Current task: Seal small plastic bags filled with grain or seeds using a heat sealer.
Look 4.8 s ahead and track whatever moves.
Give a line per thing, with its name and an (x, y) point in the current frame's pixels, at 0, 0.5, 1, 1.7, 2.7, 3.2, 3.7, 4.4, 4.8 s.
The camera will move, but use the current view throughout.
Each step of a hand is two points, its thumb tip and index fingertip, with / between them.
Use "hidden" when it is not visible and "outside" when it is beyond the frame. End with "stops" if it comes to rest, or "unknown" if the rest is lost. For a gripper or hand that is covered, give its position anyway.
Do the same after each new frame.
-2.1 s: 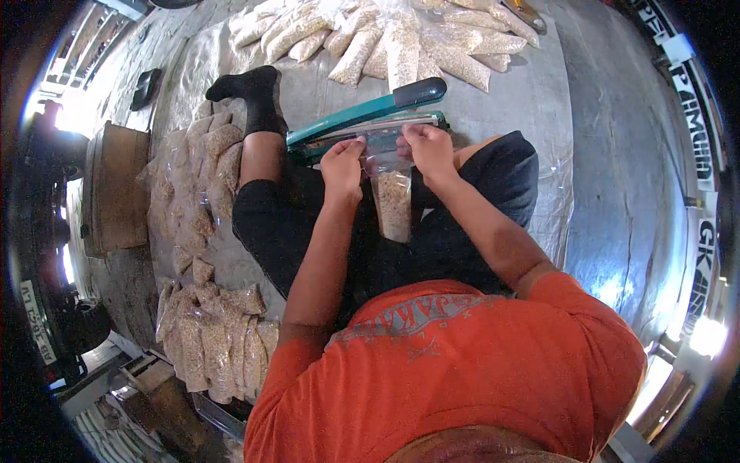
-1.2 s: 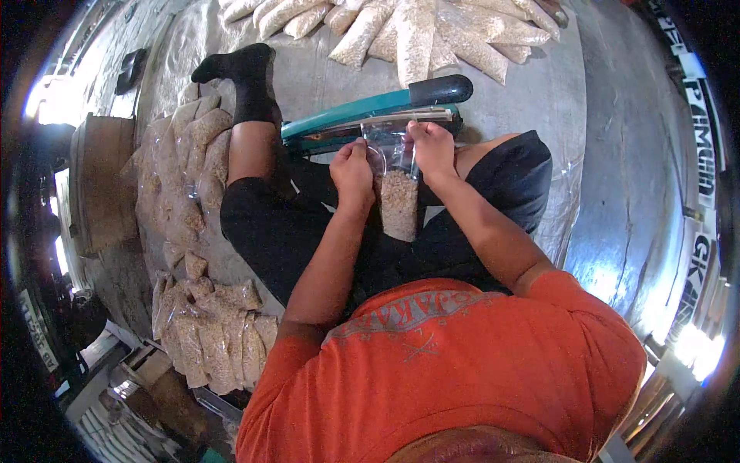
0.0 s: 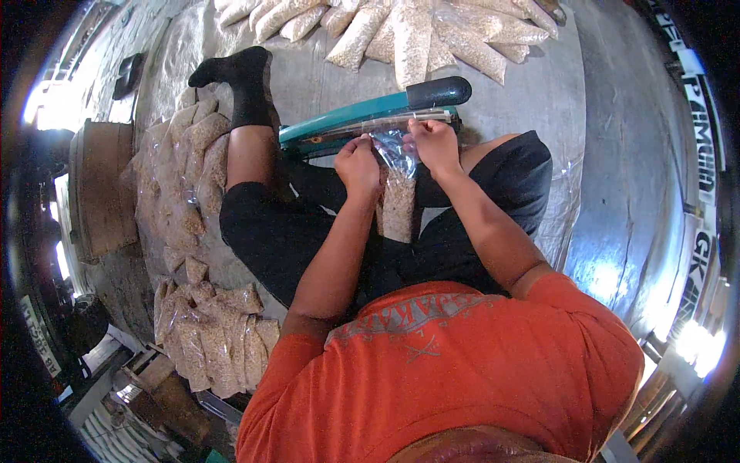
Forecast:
clear plastic bag of grain: (397, 194) (397, 195) (398, 195) (398, 198) (397, 199) (399, 197) (400, 195) (403, 194) (419, 203)
left hand: (365, 133)/(371, 135) (367, 133)/(376, 137) (365, 134)/(371, 137) (366, 136)/(372, 137) (365, 137)/(370, 138) (365, 132)/(373, 136) (368, 130)/(375, 135) (374, 132)/(383, 135) (387, 170)/(395, 171)
right hand: (412, 118)/(410, 130) (452, 105)/(470, 92) (440, 115)/(447, 103) (437, 117)/(445, 110) (438, 117)/(444, 110) (436, 113)/(448, 100) (435, 123)/(451, 111) (423, 120)/(430, 111) (407, 238)/(399, 190)

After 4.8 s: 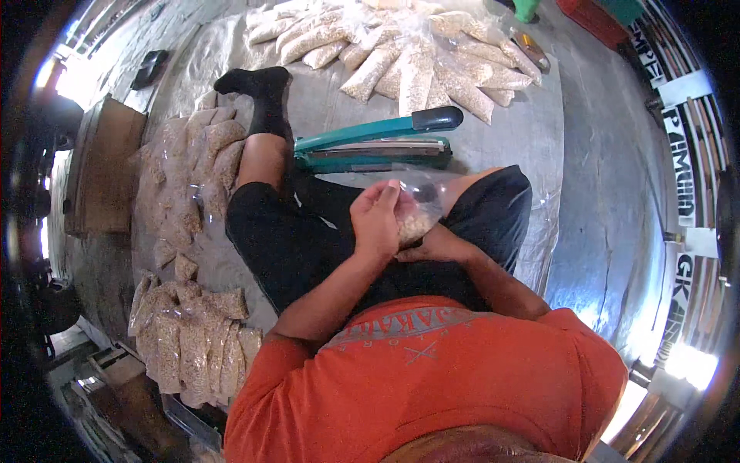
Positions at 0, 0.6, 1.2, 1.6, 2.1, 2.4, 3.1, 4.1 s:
clear plastic bag of grain: (415, 214) (387, 228) (393, 208) (389, 210) (389, 215) (389, 218) (142, 338) (198, 274)
clear plastic bag of grain: (501, 78) (501, 78) (501, 78) (501, 78) (501, 78) (501, 78) (504, 78) (428, 230)
left hand: (391, 180)/(398, 182) (309, 214)/(345, 200) (363, 207)/(362, 191) (391, 225)/(389, 209) (394, 225)/(396, 212) (391, 231)/(391, 213) (131, 346)/(120, 345) (422, 242)/(406, 212)
right hand: (401, 248)/(397, 205) (377, 256)/(380, 255) (419, 253)/(413, 229) (394, 213)/(392, 202) (397, 213)/(407, 215) (398, 215)/(405, 214) (470, 74)/(475, 73) (443, 213)/(452, 208)

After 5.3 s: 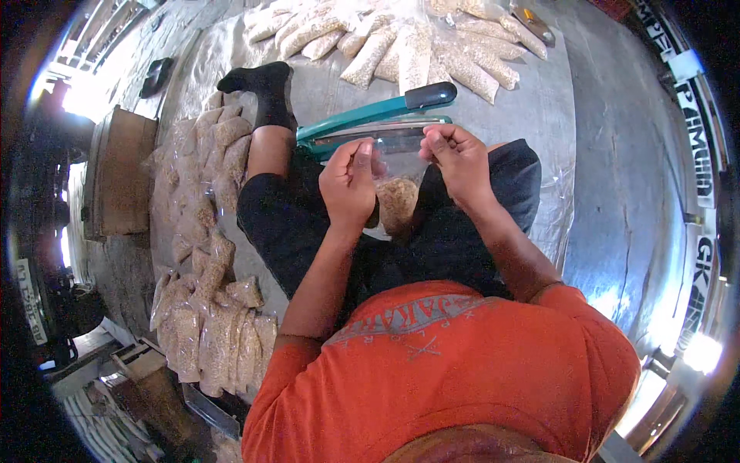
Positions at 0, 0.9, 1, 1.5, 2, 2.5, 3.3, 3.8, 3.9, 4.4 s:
right hand: (431, 131)/(424, 130) (410, 125)/(407, 131) (410, 124)/(408, 131) (415, 127)/(417, 136) (441, 123)/(448, 120) (443, 112)/(446, 103) (441, 123)/(445, 121) (441, 123)/(445, 120) (441, 122)/(445, 120) (436, 119)/(444, 101)

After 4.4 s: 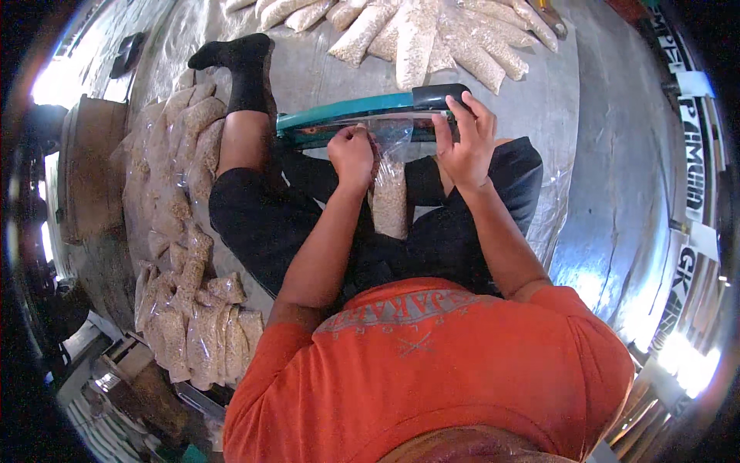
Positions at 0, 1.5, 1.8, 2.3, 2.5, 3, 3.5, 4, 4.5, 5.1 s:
clear plastic bag of grain: (390, 190) (375, 223) (381, 211) (389, 201) (368, 212) (370, 238) (365, 214) (363, 202) (358, 213) (371, 202)
left hand: (362, 121)/(369, 131) (296, 189)/(314, 181) (318, 154)/(331, 150) (353, 132)/(362, 136) (266, 173)/(283, 155) (299, 190)/(328, 180) (317, 184)/(322, 164) (370, 205)/(373, 186) (364, 218)/(369, 210) (345, 165)/(355, 165)
right hand: (439, 114)/(451, 96) (389, 272)/(364, 230) (391, 269)/(375, 226) (390, 254)/(379, 227) (396, 269)/(381, 230) (383, 265)/(384, 247) (428, 247)/(425, 229) (379, 199)/(375, 169) (378, 205)/(374, 188) (401, 156)/(397, 152)

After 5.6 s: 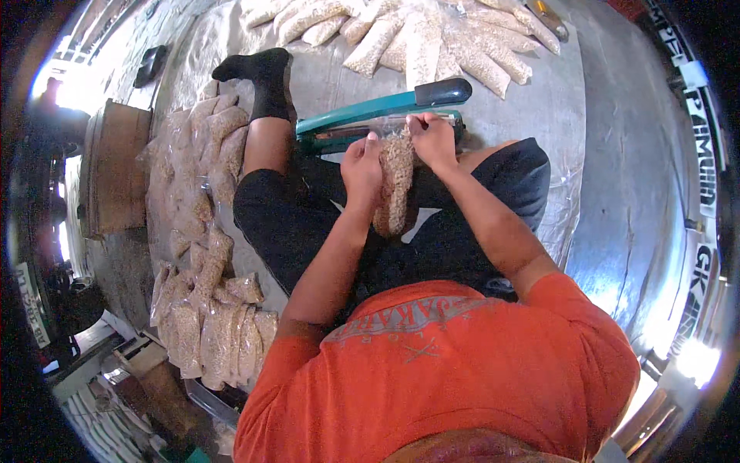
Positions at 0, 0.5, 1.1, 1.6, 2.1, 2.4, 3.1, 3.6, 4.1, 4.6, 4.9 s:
left hand: (372, 131)/(378, 140) (367, 132)/(372, 138) (380, 137)/(386, 142) (388, 145)/(393, 150) (386, 144)/(389, 154) (387, 141)/(392, 151) stops
right hand: (409, 115)/(413, 118) (411, 125)/(417, 119) (410, 124)/(420, 118) (412, 123)/(421, 120) (422, 121)/(431, 118) (468, 106)/(479, 97) (447, 118)/(452, 110) stops

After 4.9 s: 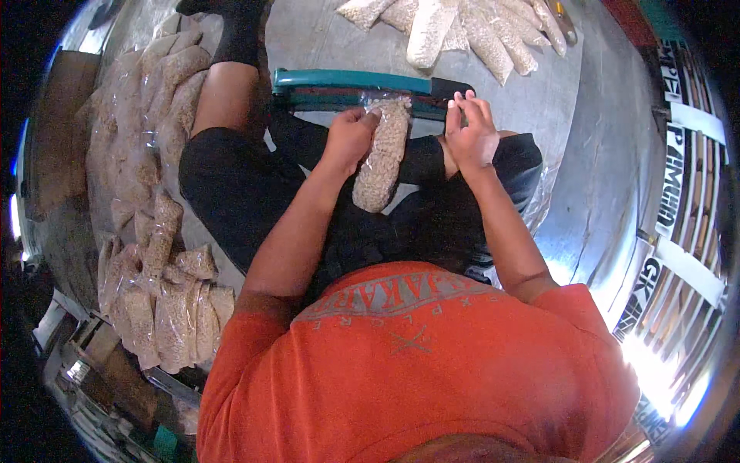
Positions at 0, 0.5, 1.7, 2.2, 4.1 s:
teal heat sealer with black-tipped lever: (375, 81) (375, 82) (378, 65) stops
clear plastic bag of grain: (382, 153) (382, 152) (390, 151) (402, 172) (116, 352)
left hand: (379, 109)/(382, 117) (380, 108)/(380, 117) (390, 117)/(395, 121) (402, 143)/(407, 146) (106, 374)/(99, 367)
right hand: (453, 101)/(457, 93) (453, 104)/(459, 90) (425, 95)/(437, 81) (448, 133)/(443, 126) (504, 72)/(495, 73)

